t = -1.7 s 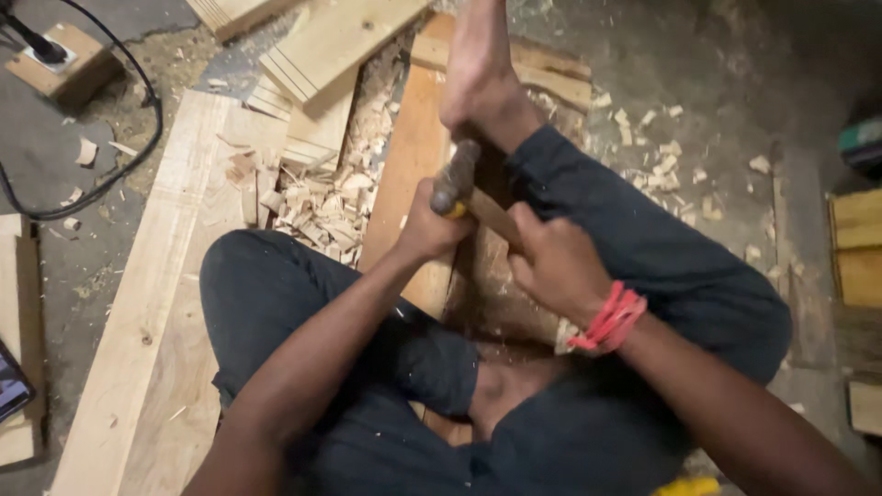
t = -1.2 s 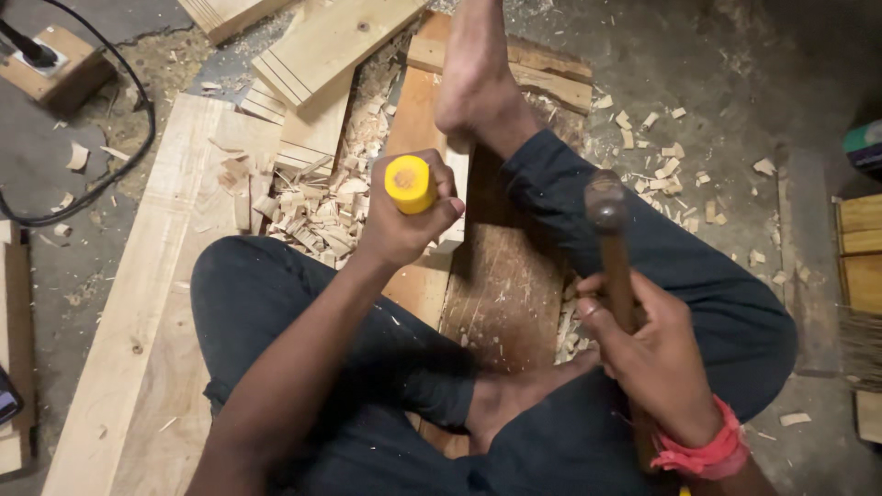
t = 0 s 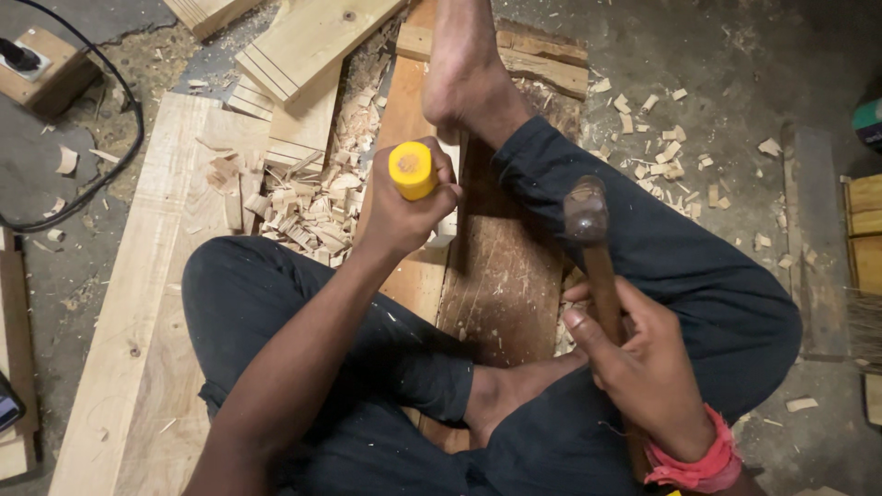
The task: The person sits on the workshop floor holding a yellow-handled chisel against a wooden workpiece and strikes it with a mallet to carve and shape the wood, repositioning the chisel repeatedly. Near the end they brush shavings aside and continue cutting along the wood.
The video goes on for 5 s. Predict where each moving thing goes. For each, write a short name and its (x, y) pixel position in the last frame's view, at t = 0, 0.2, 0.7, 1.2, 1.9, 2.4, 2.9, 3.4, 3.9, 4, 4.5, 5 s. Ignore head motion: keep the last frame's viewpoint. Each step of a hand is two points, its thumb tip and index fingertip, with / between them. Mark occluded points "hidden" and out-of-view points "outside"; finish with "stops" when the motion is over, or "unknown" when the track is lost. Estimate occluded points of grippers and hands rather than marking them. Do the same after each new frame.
yellow-handled chisel: (413, 176) (436, 175) (456, 173) (456, 179) (450, 193) (445, 203) (449, 177) (455, 143) (501, 161) (501, 164) (494, 156) (486, 180)
wooden-handled hammer: (605, 296) (606, 282) (686, 219) (708, 205) (497, 206) (511, 213) (488, 226) (680, 288) (680, 322) (676, 320) (757, 241) (554, 194)
left hand: (456, 190)/(441, 187) (474, 192)/(458, 186) (490, 189)/(472, 188) (490, 197)/(470, 191) (485, 208)/(478, 190) (489, 217)/(481, 206) (474, 215)/(468, 204) (494, 177)/(474, 129) (525, 195)/(516, 181) (523, 197)/(516, 181) (517, 185)/(513, 149) (516, 216)/(524, 189)
right hand: (569, 319)/(570, 300) (569, 305)/(573, 281) (599, 158)/(625, 95) (607, 176)/(620, 130) (525, 227)/(521, 192) (534, 225)/(526, 198) (511, 234)/(511, 216) (627, 284)/(632, 262) (634, 310)/(634, 289) (630, 311)/(630, 289) (689, 239)/(698, 205) (561, 224)/(560, 194)

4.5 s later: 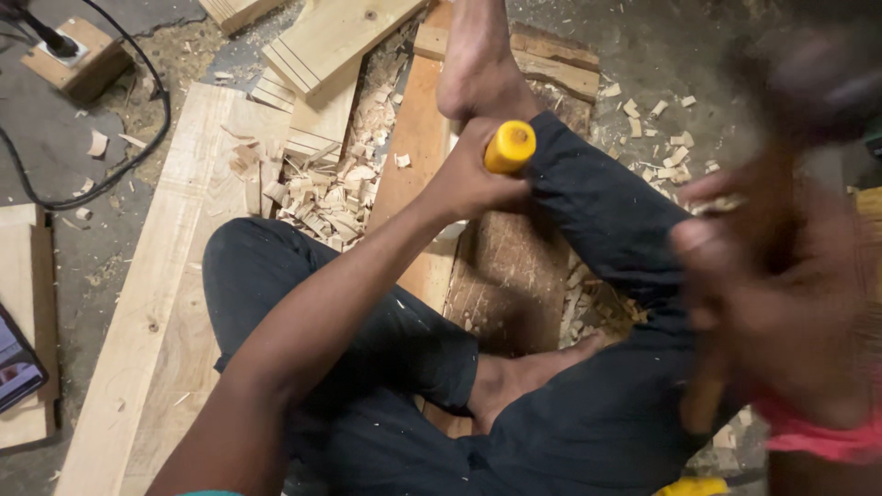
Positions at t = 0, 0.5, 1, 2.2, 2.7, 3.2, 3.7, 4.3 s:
yellow-handled chisel: (504, 153) (496, 175) (492, 184) (463, 157) (524, 156) (518, 156) (519, 157) (511, 156)
wooden-handled hammer: (758, 234) (562, 188) (551, 203) (593, 250) (669, 291) (655, 297) (646, 298) (668, 271)
left hand: (526, 181)/(523, 147) (524, 211)/(533, 185) (518, 213)/(527, 192) (499, 176)/(499, 172) (552, 188)/(544, 143) (536, 192)/(536, 173) (538, 192)/(538, 164) (532, 190)/(532, 172)
right hand: (692, 231)/(701, 200) (568, 218)/(568, 188) (556, 233)/(557, 209) (565, 262)/(570, 250) (626, 289)/(626, 272) (612, 296)/(614, 278) (607, 298)/(606, 279) (618, 273)/(620, 252)

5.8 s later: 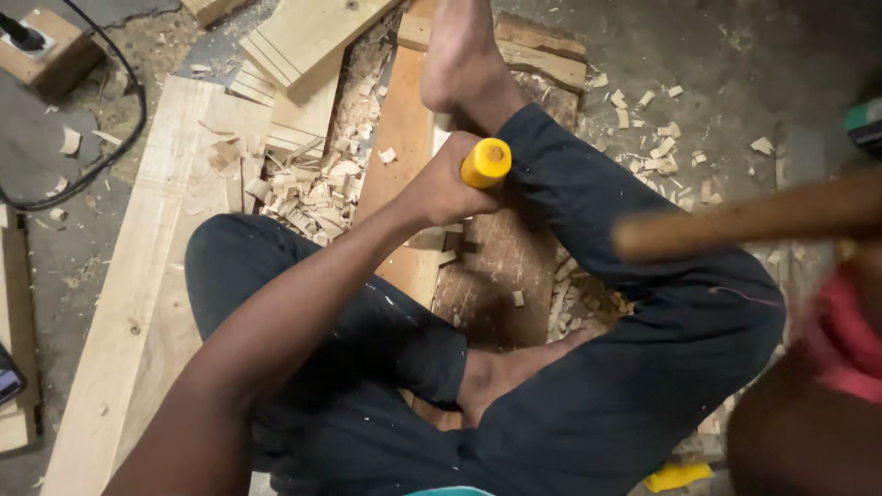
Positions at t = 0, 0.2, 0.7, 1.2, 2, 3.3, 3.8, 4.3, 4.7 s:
yellow-handled chisel: (480, 169) (468, 176) (475, 189) (469, 184) (465, 190) (413, 168) (522, 157) (511, 152) (506, 154)
wooden-handled hammer: (786, 215) (527, 206) (512, 201) (619, 198) (613, 185) (581, 321) (614, 318) stops
left hand: (498, 206)/(495, 191) (493, 204)/(495, 185) (488, 215)/(492, 194) (480, 219)/(485, 201) (476, 225)/(477, 210) (447, 143)/(431, 154) (544, 196)/(534, 160) (532, 188)/(527, 169) (526, 191)/(519, 171)
right hand: (652, 204)/(673, 161) (531, 224)/(534, 182) (535, 225)/(540, 200) (554, 219)/(564, 186) (586, 221)/(600, 205) (551, 326)/(551, 317) (578, 326)/(577, 324) (579, 332)/(575, 327) (578, 325)/(576, 309)

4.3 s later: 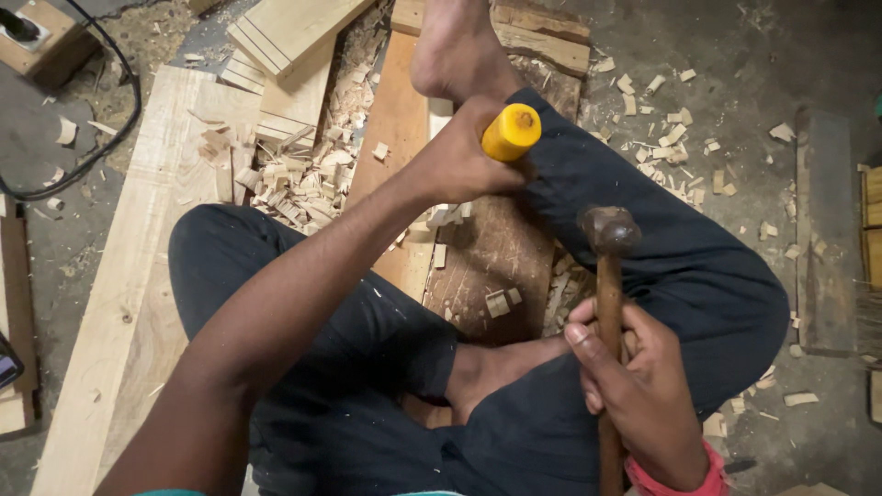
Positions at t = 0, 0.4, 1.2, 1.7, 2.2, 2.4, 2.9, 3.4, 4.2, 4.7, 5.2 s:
yellow-handled chisel: (504, 139) (500, 141) (490, 152) (485, 167) (473, 173) (476, 172) (469, 177) (463, 178) (452, 189) (462, 178) (465, 220)
wooden-handled hammer: (609, 317) (607, 310) (647, 158) (526, 183) (511, 185) (537, 188) (551, 176) (551, 173) (488, 207) (482, 371) (481, 366)
left hand: (526, 177)/(522, 157) (521, 181)/(513, 159) (516, 186)/(514, 173) (499, 195)/(504, 174) (496, 201)/(504, 179) (490, 203)/(498, 181) (484, 208)/(495, 175) (478, 209)/(482, 187) (473, 206)/(473, 192) (486, 180)/(472, 175) (486, 176)/(465, 187)
right hand: (572, 329)/(569, 323) (571, 321)/(570, 305) (585, 183)/(635, 74) (547, 217)/(553, 118) (529, 213)/(534, 124) (542, 233)/(552, 141) (553, 236)/(568, 133) (537, 224)/(550, 128) (500, 228)/(507, 178) (471, 346)/(483, 305) (476, 328)/(487, 303)

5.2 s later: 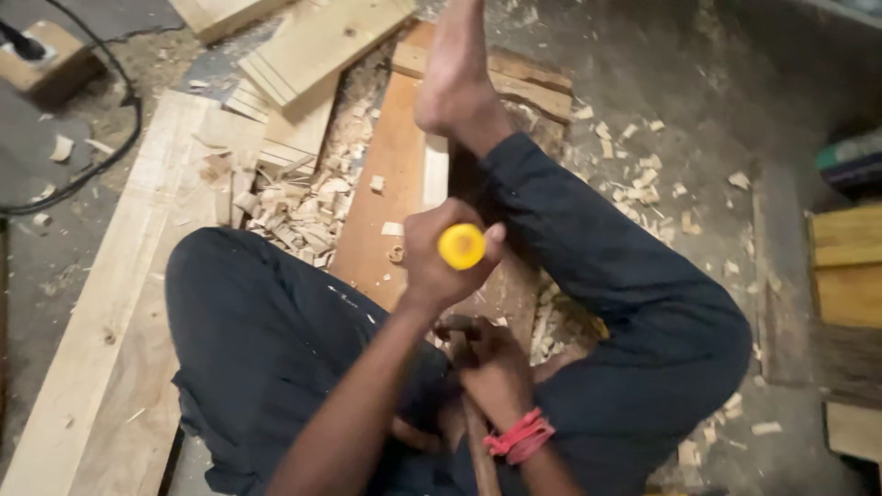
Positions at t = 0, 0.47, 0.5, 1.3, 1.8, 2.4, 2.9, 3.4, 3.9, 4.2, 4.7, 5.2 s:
yellow-handled chisel: (459, 249) (257, 174) (261, 172) (292, 177) (363, 114) (289, 104) (371, 145) (412, 141) (327, 123) (348, 158) (452, 187) (490, 182)
wooden-handled hammer: (469, 393) (465, 382) (465, 382) (465, 382) (465, 382) (465, 382) (465, 382) (465, 382) (465, 382) (465, 382) (467, 396) (506, 387)
short pale wooden workpiece: (436, 179) (439, 176) (441, 175) (440, 159) (412, 139) (340, 92) (409, 157) (436, 151) (429, 183) (430, 182) (426, 204) (421, 230)
left hand: (480, 209)/(460, 219) (298, 151)/(274, 151) (302, 153)/(278, 154) (338, 168)/(310, 159) (408, 140)/(376, 113) (351, 106)/(311, 91) (418, 157)/(386, 138) (458, 150)/(432, 129) (361, 107)/(351, 101) (377, 153)/(372, 145) (478, 219)/(471, 204) (510, 213)/(512, 199)
right hand: (462, 355)/(472, 331) (427, 255)/(440, 250) (433, 256)/(444, 254) (437, 220)/(455, 222) (457, 211)/(423, 210) (500, 212)/(533, 202) (492, 218)/(510, 203) (405, 231)/(423, 220) (412, 231)/(425, 229) (412, 234)/(429, 230) (452, 344)/(482, 331) (494, 349)/(497, 333)

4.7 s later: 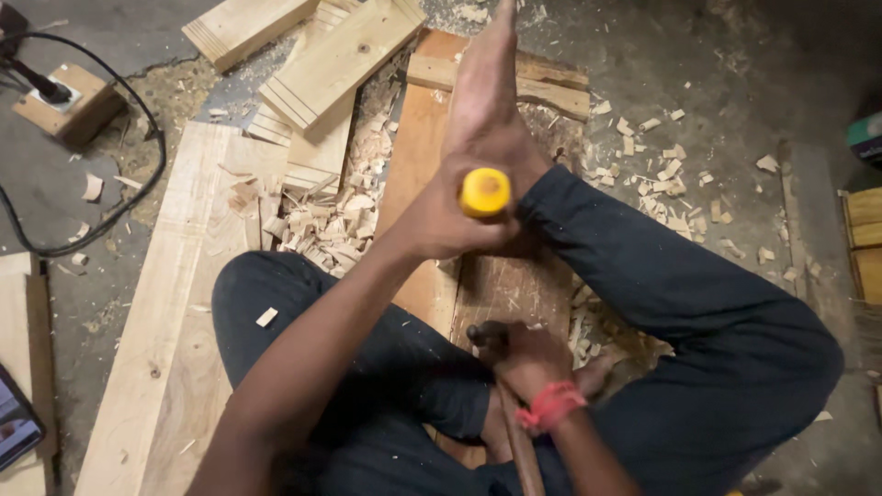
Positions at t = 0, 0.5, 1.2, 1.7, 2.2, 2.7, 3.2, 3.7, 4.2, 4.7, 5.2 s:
yellow-handled chisel: (481, 197) (517, 188) (516, 189) (501, 186) (500, 202) (495, 206) (538, 175) (525, 189) (505, 171) (494, 191) (487, 195)
wooden-handled hammer: (510, 406) (550, 392) (784, 212) (769, 186) (758, 218) (744, 235) (685, 278) (670, 297) (705, 254) (546, 232) (546, 233)
short pale wooden workpiece: (454, 218) (453, 247) (453, 247) (453, 247) (453, 247) (453, 247) (453, 247) (453, 247) (453, 247) (453, 247) hidden
left hand: (510, 228)/(502, 213) (540, 219)/(541, 204) (540, 222)/(545, 205) (527, 215)/(527, 196) (525, 236)/(534, 213) (523, 243)/(524, 224) (560, 211)/(552, 189) (543, 221)/(544, 202) (530, 201)/(532, 172) (526, 221)/(531, 202) (520, 226)/(524, 209)
right hand: (484, 351)/(513, 336) (528, 354)/(529, 337) (604, 211)/(612, 173) (558, 214)/(561, 177) (665, 186)/(691, 135) (643, 192)/(660, 157) (637, 260)/(642, 246) (630, 284)/(634, 267) (647, 248)/(651, 223) (556, 220)/(551, 183) (554, 253)/(556, 221)

